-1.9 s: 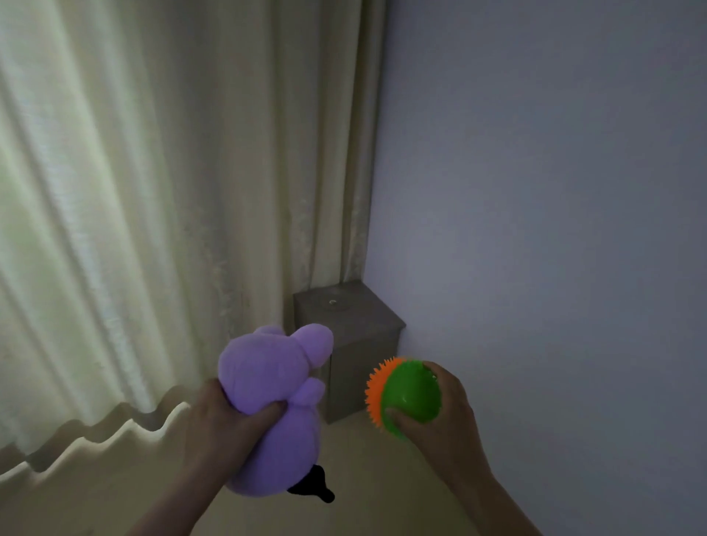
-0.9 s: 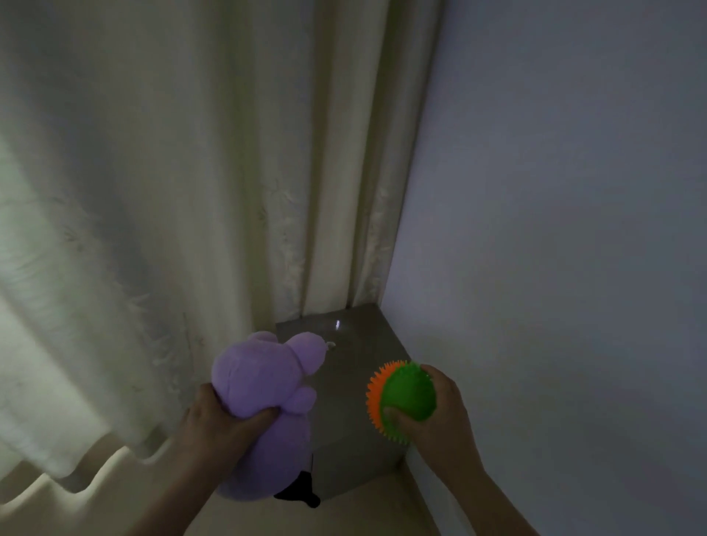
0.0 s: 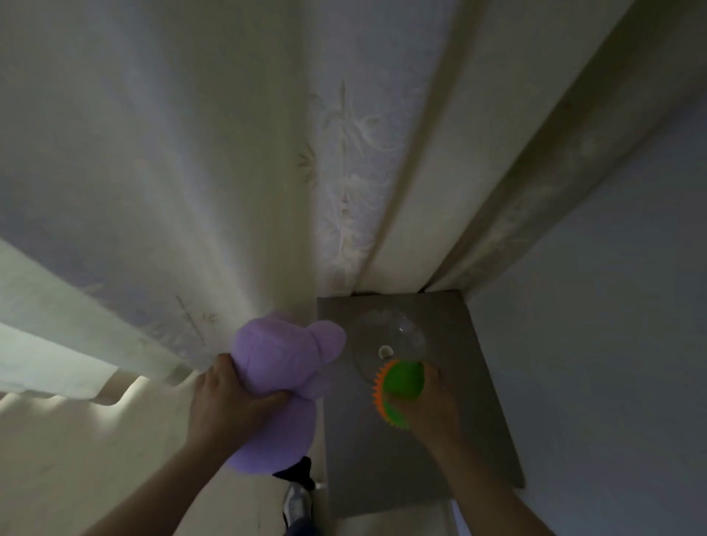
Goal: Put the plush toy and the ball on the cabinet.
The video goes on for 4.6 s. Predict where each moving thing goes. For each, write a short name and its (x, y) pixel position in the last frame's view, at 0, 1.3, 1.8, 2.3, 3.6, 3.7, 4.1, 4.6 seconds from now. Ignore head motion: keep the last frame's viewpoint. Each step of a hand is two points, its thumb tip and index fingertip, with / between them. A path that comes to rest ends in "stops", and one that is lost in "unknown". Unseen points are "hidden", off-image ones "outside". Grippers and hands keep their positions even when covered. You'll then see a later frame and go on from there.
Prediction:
purple plush toy: (279, 395) (388, 337) (485, 347) (486, 348) hidden hidden hidden hidden
green and orange spiky ball: (401, 392) hidden (380, 364) (380, 364) (380, 364) (380, 364) hidden hidden
left hand: (290, 390)/(242, 372) (398, 334)/(355, 316) (505, 330)/(453, 322) (479, 348)/(460, 337) outside outside unknown
right hand: (379, 398)/(413, 368) (455, 354)/(475, 345) (543, 412)/(550, 404) (537, 410)/(546, 400) outside outside unknown

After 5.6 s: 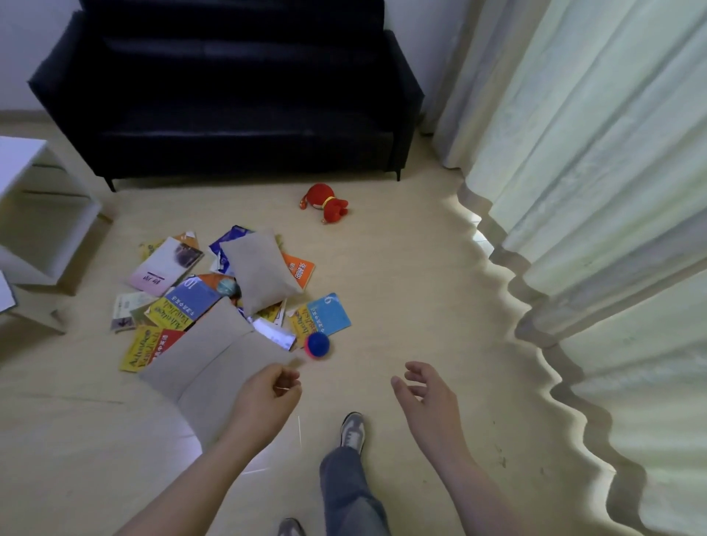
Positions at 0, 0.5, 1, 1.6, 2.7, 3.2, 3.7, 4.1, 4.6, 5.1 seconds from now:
blue and pink spiky ball: (317, 346) (317, 346) (317, 346) (316, 346) (278, 295) (269, 290) (272, 287) (284, 266) (339, 207) (398, 186)
small light blue patterned ball: (228, 286) (228, 286) (228, 286) (228, 286) (227, 287) (227, 285) (222, 278) (240, 270) (282, 202) (319, 170)
left hand: (296, 387)/(299, 380) (305, 297)/(307, 294) (291, 313)/(293, 310) (290, 322)/(291, 320) (233, 288)/(220, 283) (236, 287)/(218, 277) (234, 279)/(218, 273) (251, 269)/(233, 258) (298, 190)/(271, 175) (328, 150)/(310, 125)
right hand: (395, 376)/(404, 364) (363, 284)/(370, 276) (327, 315)/(335, 309) (309, 345)/(321, 329) (270, 297)/(278, 281) (263, 291)/(270, 275) (266, 286)/(275, 271) (276, 260)/(289, 248) (328, 190)/(353, 180) (385, 157)/(431, 155)

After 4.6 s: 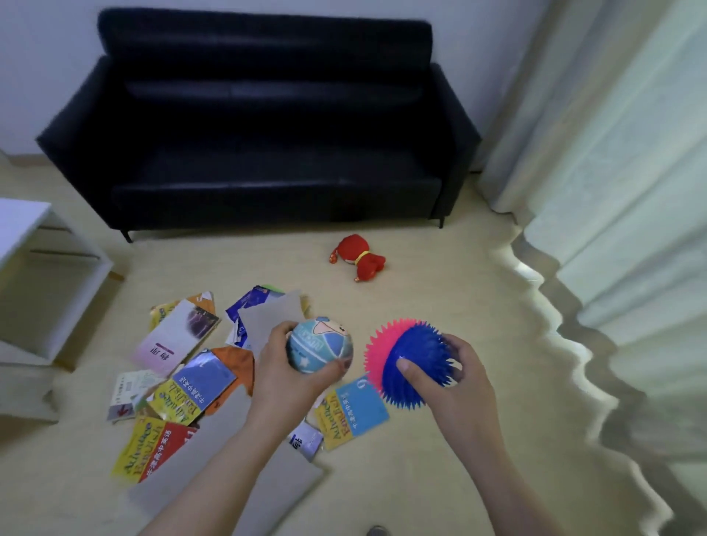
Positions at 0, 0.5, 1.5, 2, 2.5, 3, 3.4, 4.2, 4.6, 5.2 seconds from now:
blue and pink spiky ball: (410, 364) outside hidden hidden hidden hidden hidden hidden hidden hidden
small light blue patterned ball: (319, 346) (413, 414) hidden hidden hidden hidden hidden hidden hidden hidden
left hand: (351, 361)/(306, 324) (487, 513)/(412, 371) unknown
right hand: (402, 363)/(437, 332) outside unknown

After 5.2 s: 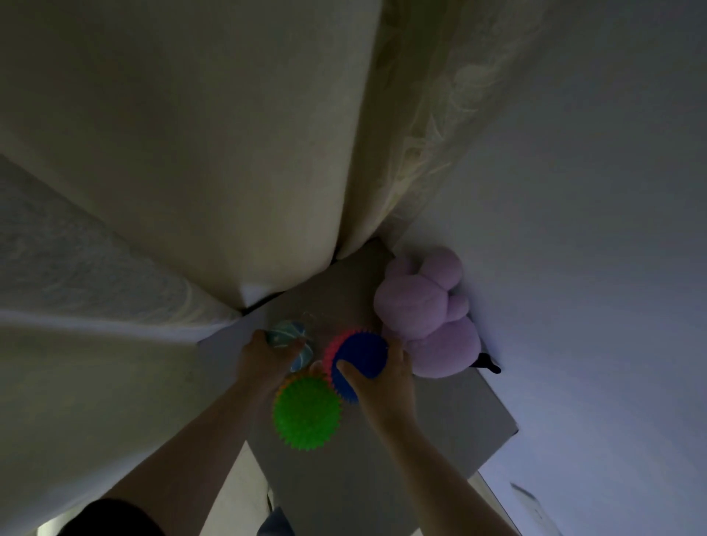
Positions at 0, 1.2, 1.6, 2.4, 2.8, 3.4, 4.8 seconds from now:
blue and pink spiky ball: (357, 365) (373, 365) (373, 365) hidden hidden hidden hidden
small light blue patterned ball: (288, 346) (298, 367) (298, 367) hidden hidden hidden hidden
left hand: (304, 338)/(277, 342) outside unknown
right hand: (338, 364)/(383, 331) outside unknown

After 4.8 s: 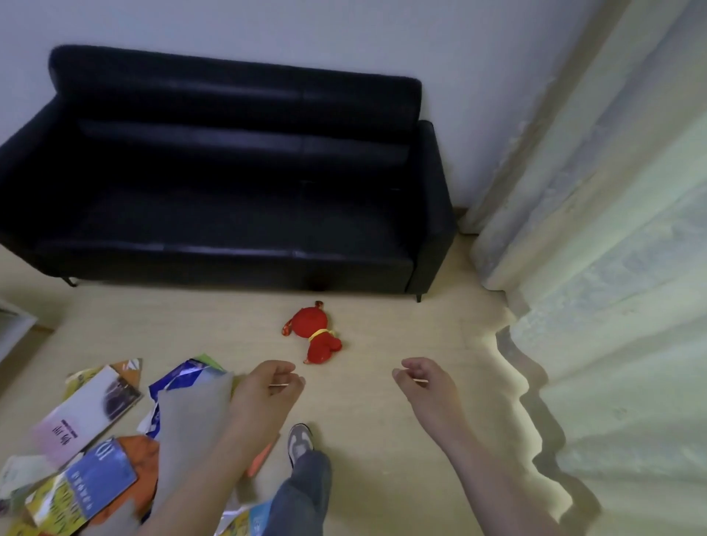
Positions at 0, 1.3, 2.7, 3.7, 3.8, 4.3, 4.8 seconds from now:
red plush toy with yellow collar: (315, 333) (315, 333) (383, 289) outside outside hidden hidden
left hand: (296, 373)/(294, 362) (301, 330)/(300, 327) (336, 282)/(336, 278) (650, 341)/(658, 333) outside unknown
right hand: (396, 369)/(401, 362) (337, 328)/(342, 330) (385, 280)/(395, 276) outside outside unknown

